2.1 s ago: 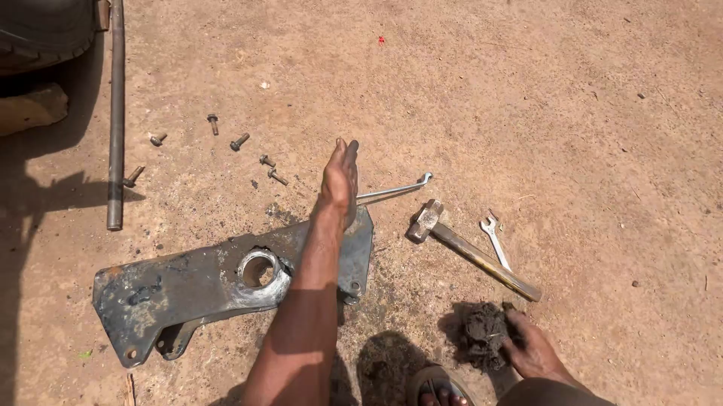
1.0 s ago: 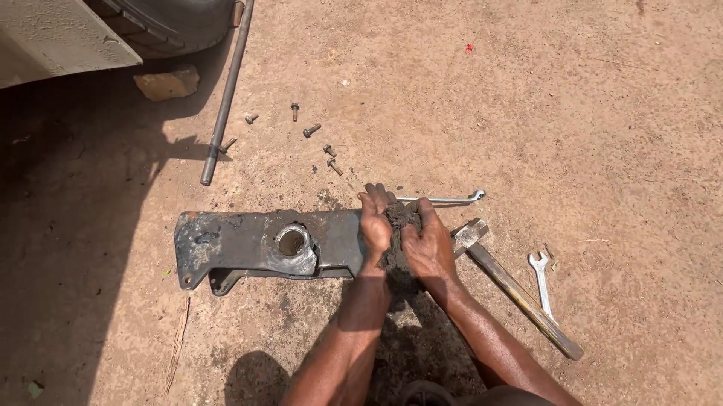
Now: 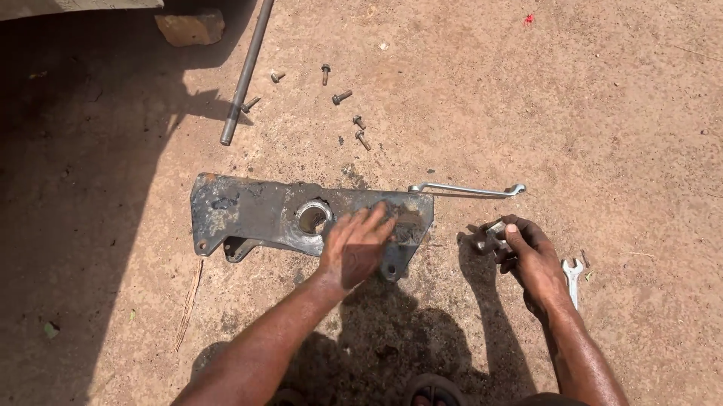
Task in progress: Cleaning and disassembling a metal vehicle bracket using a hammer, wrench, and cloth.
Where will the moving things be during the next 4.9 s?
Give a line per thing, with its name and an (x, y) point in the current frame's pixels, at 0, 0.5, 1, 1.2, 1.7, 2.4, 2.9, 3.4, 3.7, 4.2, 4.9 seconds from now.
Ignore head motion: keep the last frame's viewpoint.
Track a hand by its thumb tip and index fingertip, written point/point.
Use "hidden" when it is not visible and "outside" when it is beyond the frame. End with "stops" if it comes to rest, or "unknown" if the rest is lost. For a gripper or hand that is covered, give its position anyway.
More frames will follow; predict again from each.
dirty black rag: (386, 231) (390, 227) (371, 195) (164, 151) (227, 178) (238, 152) (255, 132) (362, 212) (391, 158) (357, 211) (360, 213)
left hand: (387, 235)/(394, 206) (385, 245)/(397, 225) (352, 212)/(374, 203) (215, 160)/(207, 152) (221, 188)/(208, 191) (287, 162)/(284, 139) (301, 164)/(301, 149) (360, 189)/(361, 185) (393, 158)/(381, 143) (364, 214)/(351, 208) (364, 191)/(354, 184)
right hand: (512, 226)/(506, 221) (477, 269)/(480, 269) (471, 282)/(478, 280) (489, 278)/(488, 285) (453, 302)/(463, 296) (462, 308)/(461, 317) (446, 316)/(449, 313) (443, 314)/(451, 307) (455, 316)/(468, 314) (448, 334)/(449, 337) (442, 314)/(443, 308)

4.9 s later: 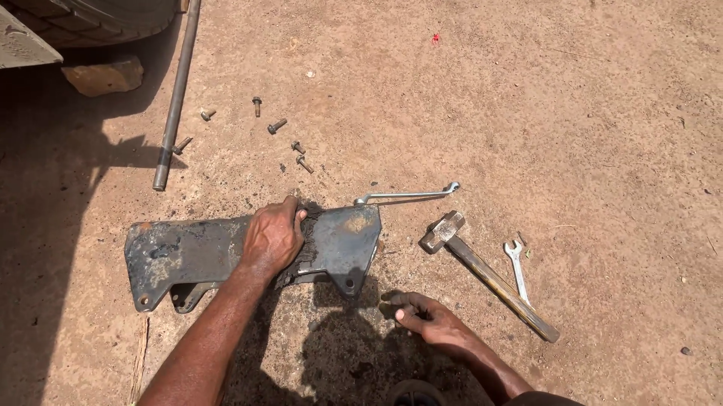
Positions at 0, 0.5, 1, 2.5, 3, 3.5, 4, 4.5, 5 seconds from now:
dirty black rag: (305, 239) (307, 250) (295, 229) (295, 229) (295, 229) (295, 229) (295, 229) (317, 186) (318, 162)
long offset ring wrench: (408, 195) (408, 195) (402, 185) (422, 157) (421, 151) (401, 139) (416, 173) (427, 176) (417, 170)
left hand: (302, 216)/(291, 212) (292, 212)/(300, 210) (372, 190)/(364, 195) (375, 187)/(367, 204) (372, 187)/(372, 182) (366, 180)/(365, 179) (369, 185)/(356, 203) (331, 188)/(313, 176) (287, 146)/(287, 156)
right hand: (397, 320)/(399, 315) (460, 230)/(425, 223) (424, 176)/(432, 163) (431, 147)/(421, 151) (497, 185)/(448, 175) (408, 122)/(406, 123) (440, 165)/(424, 169) (456, 163)/(429, 158) (355, 191)/(335, 189)

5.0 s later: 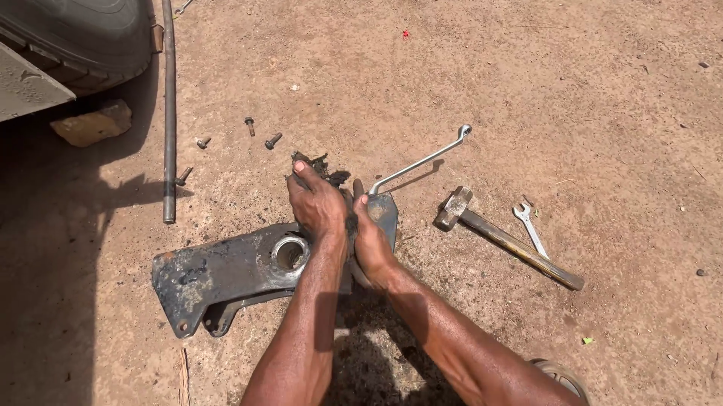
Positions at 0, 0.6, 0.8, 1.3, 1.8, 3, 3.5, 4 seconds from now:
dirty black rag: (324, 177) (380, 186) (360, 198) (306, 236) (266, 334) stops
wooden-handled sledge hammer: (498, 237) (498, 237) (498, 237) (498, 237) (492, 243) (502, 144) (493, 191) (472, 228)
left hand: (297, 164)/(293, 176) (329, 214)/(391, 217) (327, 198)/(350, 190) (349, 174)/(334, 161) (381, 193)/(372, 197) (378, 189)/(374, 204) (376, 191)/(371, 207) (373, 196)/(367, 207)
right hand: (369, 197)/(345, 201) (395, 163)/(391, 158) (385, 188)/(369, 170) (375, 224)/(386, 202) (497, 268)/(512, 266) (528, 154)/(499, 184) (495, 203)/(489, 225) (459, 208)/(470, 201)

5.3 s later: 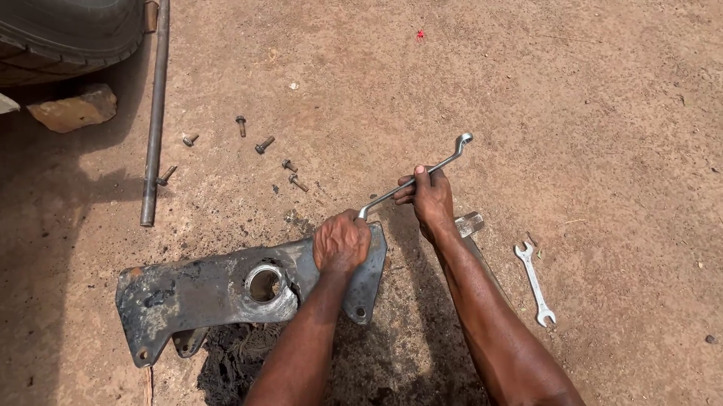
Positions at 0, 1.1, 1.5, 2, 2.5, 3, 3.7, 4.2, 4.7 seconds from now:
long offset ring wrench: (415, 179) (395, 193) (395, 193) (395, 193) (395, 193) (395, 193) (418, 173) (419, 180) (407, 189)
wooden-handled sledge hammer: (479, 259) (487, 264) (494, 205) (465, 223) (464, 174) (492, 256) (491, 237) (491, 237) (494, 259)
grey metal vehicle bracket: (244, 290) (251, 282) (251, 280) (252, 277) (250, 277) (243, 281) (246, 287) (246, 286) (255, 282)
left hand: (358, 220)/(359, 220) (371, 205)/(366, 219) (370, 206)/(364, 221) (373, 204)/(365, 216) (369, 203)/(364, 215) (366, 211)/(361, 214) (355, 217)/(355, 216) (359, 218)/(357, 223) (371, 206)/(366, 212)
right hand: (423, 166)/(415, 171) (492, 282)/(507, 289) (527, 224)/(496, 248) (493, 201)/(476, 235) (497, 188)/(479, 224) (495, 267)/(507, 283) (425, 165)/(416, 170) (428, 167)/(418, 175) (495, 269)/(512, 275)

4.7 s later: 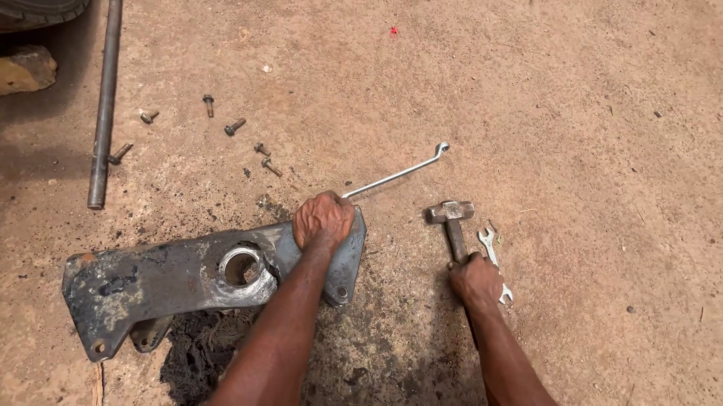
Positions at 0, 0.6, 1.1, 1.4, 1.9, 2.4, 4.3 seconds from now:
long offset ring wrench: (394, 176) (394, 176) (394, 176) (394, 176) (394, 176) (390, 184) (371, 188)
wooden-handled sledge hammer: (460, 253) (572, 121) (442, 210) (469, 153) (455, 251) (442, 239) (475, 259)
left hand: (343, 201)/(336, 207) (347, 200)/(338, 217) (345, 205)/(339, 221) (340, 205)/(336, 212) (339, 206)/(336, 214) (330, 211)/(328, 211) (349, 207)/(342, 210)
right hand: (452, 267)/(465, 272) (628, 147)/(561, 124) (449, 197)/(433, 219) (479, 172)/(456, 194) (452, 255)/(461, 267) (400, 176)/(390, 181) (466, 267)/(476, 274)

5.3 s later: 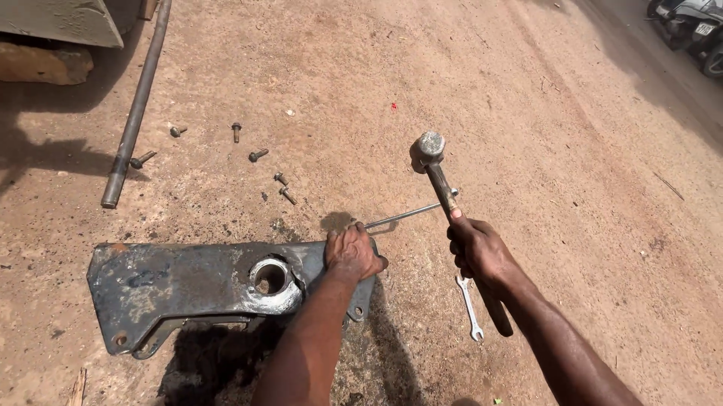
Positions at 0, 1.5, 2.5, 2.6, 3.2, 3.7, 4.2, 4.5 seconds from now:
long offset ring wrench: (409, 213) (409, 213) (372, 232) (366, 229) (403, 203) (400, 209) (411, 212) (411, 212)
wooden-handled sledge hammer: (454, 214) (588, 173) (478, 292) (478, 292) (478, 292) (478, 292) (473, 296) (469, 309)
left hand: (380, 254)/(356, 216) (387, 256)/(357, 215) (365, 252)/(338, 219) (365, 251)/(336, 219) (371, 247)/(342, 232) (368, 241)/(342, 230) (379, 245)/(350, 229) (384, 246)/(355, 230)
right hand: (461, 211)/(458, 244) (557, 205)/(512, 221) (386, 227)/(376, 231) (379, 224)/(370, 226) (398, 194)/(389, 201) (401, 202)/(390, 207) (450, 302)/(469, 305) (453, 313)/(472, 319)

